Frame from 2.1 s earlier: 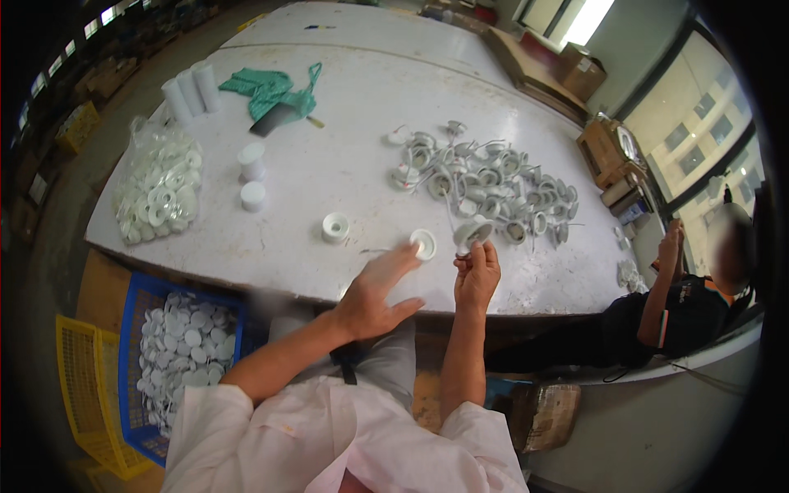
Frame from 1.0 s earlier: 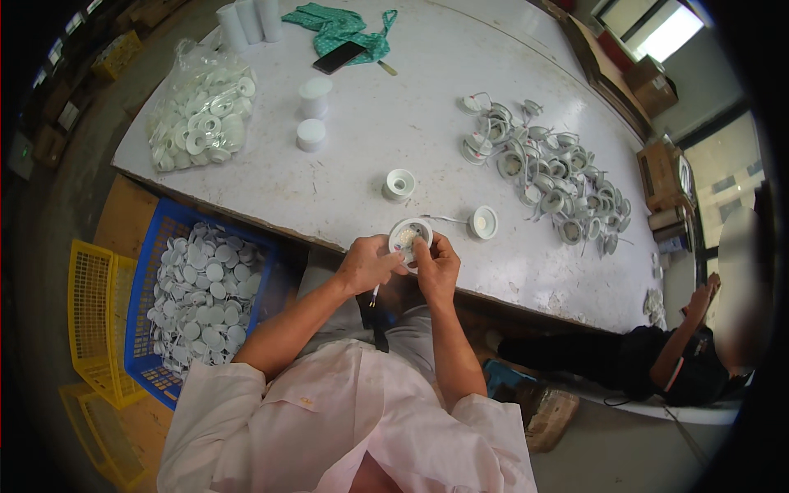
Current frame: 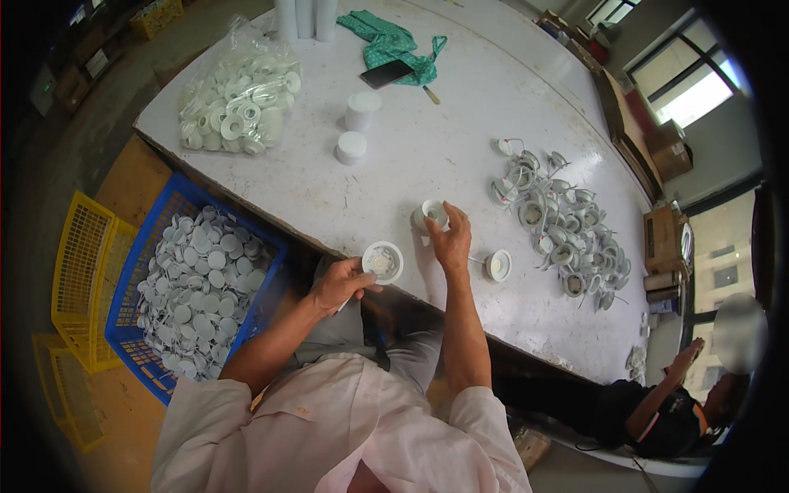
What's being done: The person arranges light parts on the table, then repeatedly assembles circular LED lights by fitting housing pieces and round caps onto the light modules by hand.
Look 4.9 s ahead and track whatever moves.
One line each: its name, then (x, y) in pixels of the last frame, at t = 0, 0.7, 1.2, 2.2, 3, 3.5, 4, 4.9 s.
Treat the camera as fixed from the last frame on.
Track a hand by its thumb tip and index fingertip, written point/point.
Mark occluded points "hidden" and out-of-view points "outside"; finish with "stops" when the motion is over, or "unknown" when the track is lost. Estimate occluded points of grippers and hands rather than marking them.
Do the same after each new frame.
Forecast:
white wired LED housing: (382, 263) (399, 266) (403, 278) (405, 283) (412, 286) (420, 295) (479, 302) (500, 275)
white round reflector cap: (435, 213) (438, 264) (406, 280) (405, 283) (413, 286) (420, 295) (479, 303) (500, 275)
left hand: (372, 278)/(378, 271) (390, 275)/(395, 271) (391, 280)/(389, 286) (391, 284)/(391, 281) (400, 298)/(404, 289) (403, 304)/(407, 298) (436, 310)/(434, 300) (408, 302)/(409, 299)
right hand: (426, 223)/(446, 204) (426, 279)/(448, 251) (396, 299)/(417, 258) (413, 281)/(417, 277) (420, 286)/(424, 283) (408, 315)/(436, 281) (456, 318)/(486, 291) (483, 282)/(513, 270)

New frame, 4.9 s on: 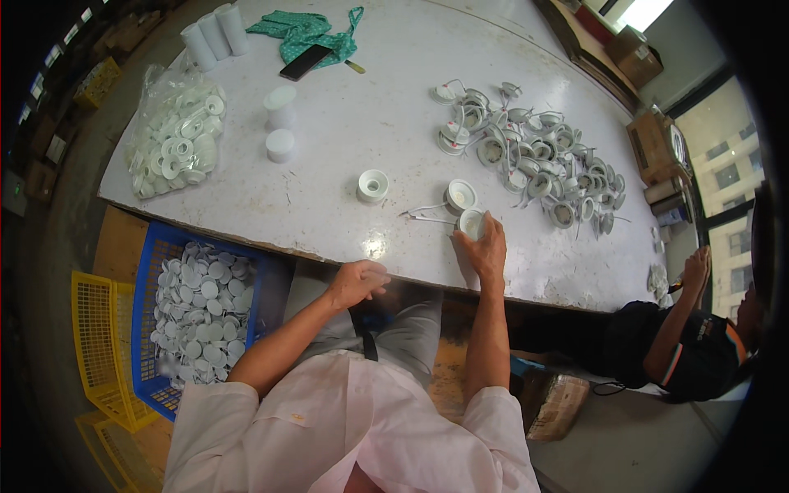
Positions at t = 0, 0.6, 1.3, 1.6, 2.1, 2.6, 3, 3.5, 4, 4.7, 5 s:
white wired LED housing: (472, 224) (472, 216) (479, 201) hidden hidden hidden (553, 256) stops
white wired LED light with reflector: (460, 196) (460, 196) (473, 180) (504, 197) (539, 226) (550, 229) stops
white wired LED housing: (563, 214) (563, 214) (563, 214) (563, 214) (563, 214) (563, 214) (570, 214) (609, 219) (434, 256) (378, 260) (338, 253)
white round reflector cap: (472, 224) (472, 216) hidden hidden hidden hidden (554, 256) stops
left hand: (381, 278)/(384, 274) (374, 279)/(378, 276) (368, 283)/(371, 280) (364, 281)/(368, 280) (359, 281)/(363, 280) (355, 280)/(359, 278) unknown
right hand: (458, 236)/(489, 214) (455, 222)/(487, 200) (464, 199)/(473, 191) (492, 217)/(499, 210) (525, 243)/(533, 236) (543, 238)/(552, 234) (574, 216)/(578, 216) (607, 229)/(603, 221) (440, 273)/(442, 260) (397, 254)/(404, 246) (386, 203)/(410, 181)

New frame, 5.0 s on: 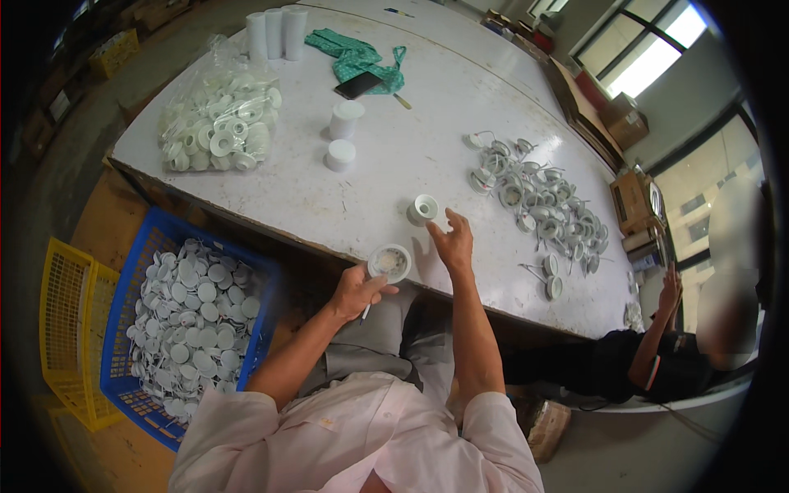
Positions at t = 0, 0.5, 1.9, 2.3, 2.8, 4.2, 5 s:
white wired LED housing: (390, 264) (388, 259) (414, 267) (409, 266) (418, 272) (455, 274) (546, 307)
white round reflector cap: (425, 206) (428, 203) (416, 266) (411, 265) (420, 272) (457, 273) (547, 306)
left hand: (384, 279)/(389, 271) (382, 274)/(388, 268) (407, 272)/(413, 270) (400, 267)/(403, 266) (404, 280)/(411, 273) (438, 283)/(437, 284) (450, 288)/(452, 284)
right hand: (429, 226)/(449, 211) (420, 215)/(438, 198) (424, 275)/(429, 262) (419, 268)/(420, 261) (426, 274)/(429, 266) (446, 296)/(474, 267) (534, 310)/(555, 307)

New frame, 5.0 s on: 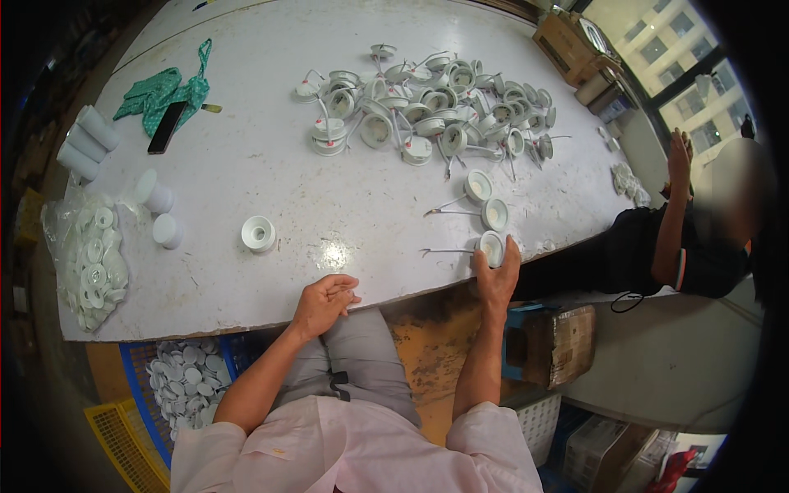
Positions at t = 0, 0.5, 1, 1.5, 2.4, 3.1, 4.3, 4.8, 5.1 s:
white wired LED housing: (492, 249) (493, 229) stops
white wired LED housing: (452, 139) (452, 139) (455, 141) (411, 110) (322, 285) (311, 291) (254, 302) (256, 291) (258, 296)
white round reflector cap: (492, 249) (494, 229) stops
white round reflector cap: (258, 232) (258, 232) (258, 232) (258, 232) (258, 232) (258, 232) (260, 229) (270, 248) (261, 297)
left hand: (348, 293)/(353, 282) (342, 294)/(348, 284) (343, 297)/(349, 285) (345, 296)/(351, 287) (334, 315)/(321, 270) (315, 313)/(308, 279) (259, 315)/(263, 300) (259, 304)/(267, 290) (262, 304)/(274, 294)
right hand: (480, 254)/(509, 237) (485, 238)/(511, 218) (454, 139)/(465, 140) (419, 114)/(424, 118) (350, 289)/(343, 272) (331, 281)/(332, 273) (267, 246)/(269, 212) (280, 265)/(281, 230) (279, 312)/(265, 272)

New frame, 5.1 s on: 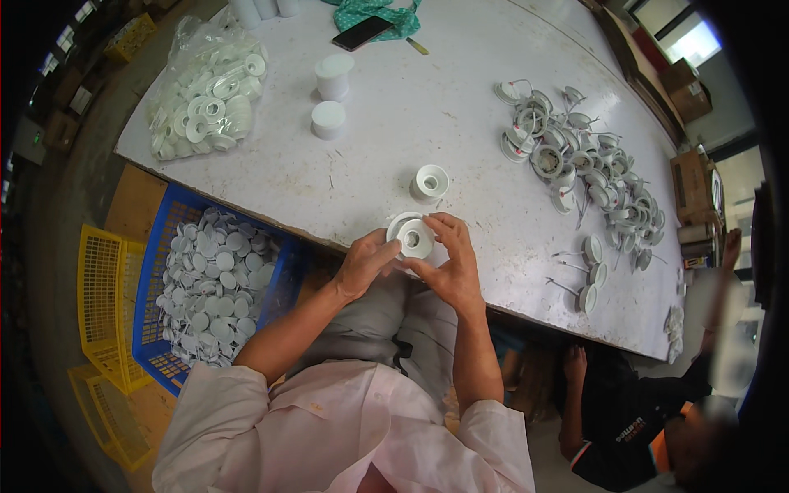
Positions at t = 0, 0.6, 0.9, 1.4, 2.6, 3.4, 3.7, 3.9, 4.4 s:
white wired LED housing: (408, 235) (412, 245) (413, 246) (416, 246) (421, 250) (539, 251) (589, 232) (590, 221) hidden
white round reflector cap: (414, 238) (412, 245) (413, 246) (415, 246) (421, 250) (538, 251) (589, 232) (591, 222) hidden
left hand: (396, 243)/(405, 241) (401, 252)/(405, 243) (400, 252)/(403, 240) (400, 252)/(403, 245) (411, 255)/(413, 251) (449, 265)/(452, 258) (440, 267)/(446, 259) stops
right hand: (410, 261)/(428, 219) (425, 245)/(427, 229) (421, 245)/(424, 231) (422, 244)/(426, 233) (432, 249)/(437, 238) (518, 264)/(540, 233) (575, 237)/(590, 216) (578, 228)/(591, 206) (577, 215)/(591, 202)

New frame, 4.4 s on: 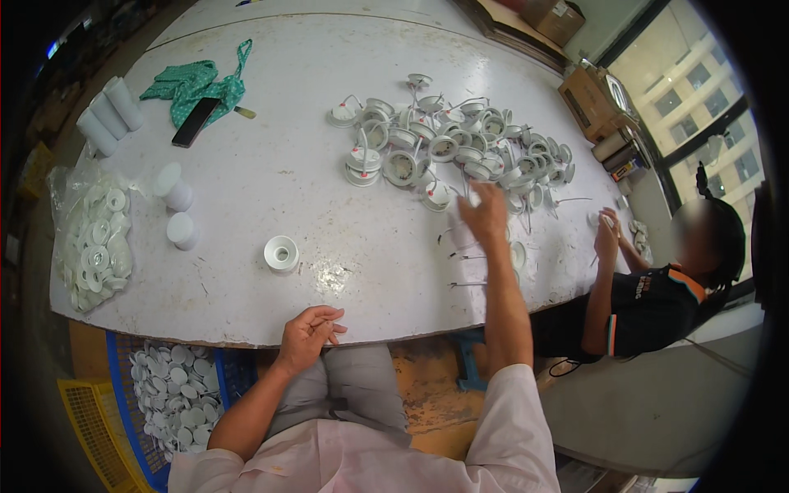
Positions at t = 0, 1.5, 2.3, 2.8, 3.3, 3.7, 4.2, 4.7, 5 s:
white wired LED housing: (435, 195) (356, 317) (349, 320) (314, 317) (272, 322) (273, 319) (277, 314) (285, 316) (287, 316)
white round reflector cap: (280, 253) (280, 253) (280, 253) (280, 253) (284, 249) (285, 249) (267, 322) (276, 322) (280, 321)
left hand: (330, 323)/(335, 312) (343, 337)/(343, 310) (349, 350)/(346, 317) (312, 335)/(314, 319) (274, 339)/(278, 325) (273, 335)/(279, 320) (273, 329)/(282, 315) stops
right hand: (460, 201)/(470, 182) (348, 327)/(356, 297) (357, 319)/(355, 303) (329, 316)/(330, 298) (284, 268)/(299, 230) (294, 259)/(302, 229) (289, 336)/(272, 294) (297, 322)/(295, 296) (297, 315)/(297, 300)

